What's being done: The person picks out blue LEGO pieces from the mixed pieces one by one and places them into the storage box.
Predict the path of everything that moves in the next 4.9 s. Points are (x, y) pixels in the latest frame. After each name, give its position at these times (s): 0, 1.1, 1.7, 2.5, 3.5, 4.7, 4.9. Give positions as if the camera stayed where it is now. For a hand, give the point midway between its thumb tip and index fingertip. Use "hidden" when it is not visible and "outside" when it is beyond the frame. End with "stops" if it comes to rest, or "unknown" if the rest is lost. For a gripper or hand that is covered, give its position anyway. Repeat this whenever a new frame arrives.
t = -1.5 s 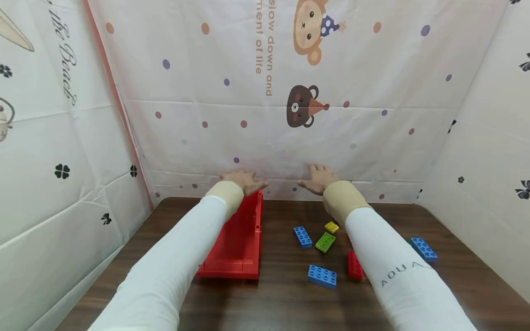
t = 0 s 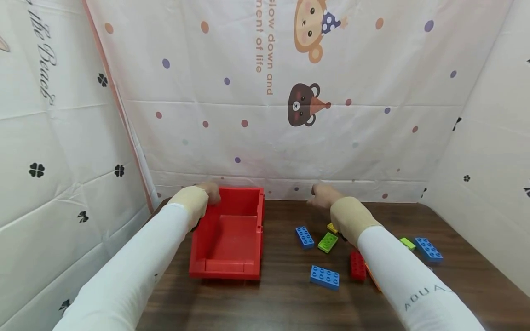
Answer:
right hand: (314, 200) (302, 223) (300, 232) (298, 235) (303, 239) (303, 230) (302, 227)

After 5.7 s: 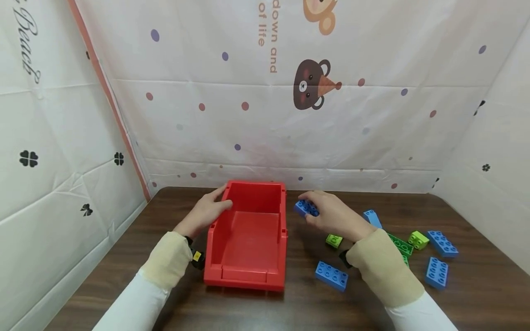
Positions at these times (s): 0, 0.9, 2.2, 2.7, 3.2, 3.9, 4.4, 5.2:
blue 2x4 LEGO brick: (306, 209) (300, 205) (272, 206) (267, 202) (257, 191) (254, 188) (252, 193) (247, 196)
right hand: (304, 209) (296, 206) (267, 209) (262, 205) (254, 192) (251, 188) (251, 194) (247, 199)

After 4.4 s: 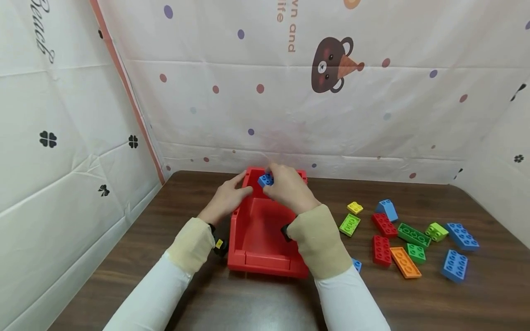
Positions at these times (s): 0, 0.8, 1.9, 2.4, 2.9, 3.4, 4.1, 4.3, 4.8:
blue 2x4 LEGO brick: (266, 181) (261, 184) (256, 190) (254, 191) (252, 199) (253, 203) stops
right hand: (265, 182) (261, 187) (257, 195) (256, 195) (256, 203) (257, 208) (257, 210) stops

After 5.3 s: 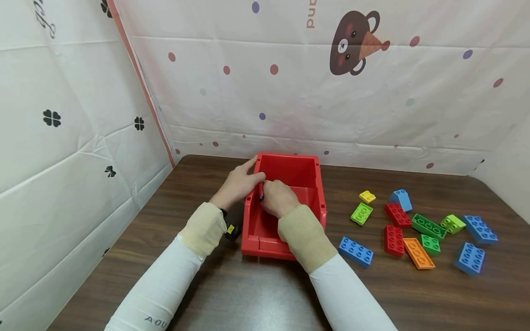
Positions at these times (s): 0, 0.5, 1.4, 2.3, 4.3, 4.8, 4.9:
blue 2x4 LEGO brick: (263, 198) (273, 203) stops
right hand: (266, 202) (269, 191) (285, 164) (341, 159) (404, 189) (403, 195) (403, 195)

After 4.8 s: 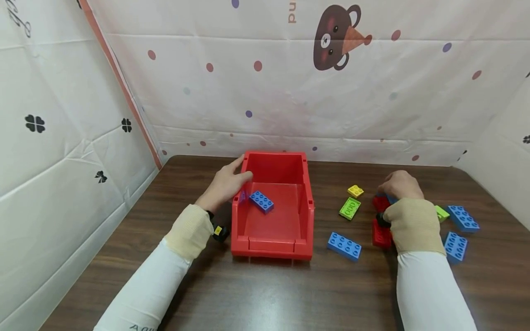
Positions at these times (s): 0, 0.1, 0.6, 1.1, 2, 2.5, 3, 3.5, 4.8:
blue sloped LEGO brick: (389, 196) (389, 196) (388, 195) (384, 180) (372, 161) (362, 157) (353, 153) (344, 155) (313, 165)
right hand: (389, 189) (389, 189) (389, 186) (388, 174) (376, 152) (364, 148) (353, 148) (339, 151) (308, 166)

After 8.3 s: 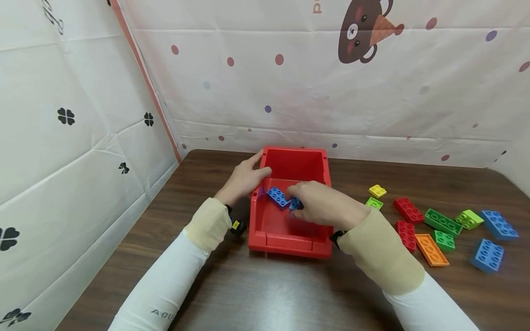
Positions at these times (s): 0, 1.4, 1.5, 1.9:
blue sloped LEGO brick: (295, 205) (292, 215) stops
right hand: (291, 212) (290, 225) stops

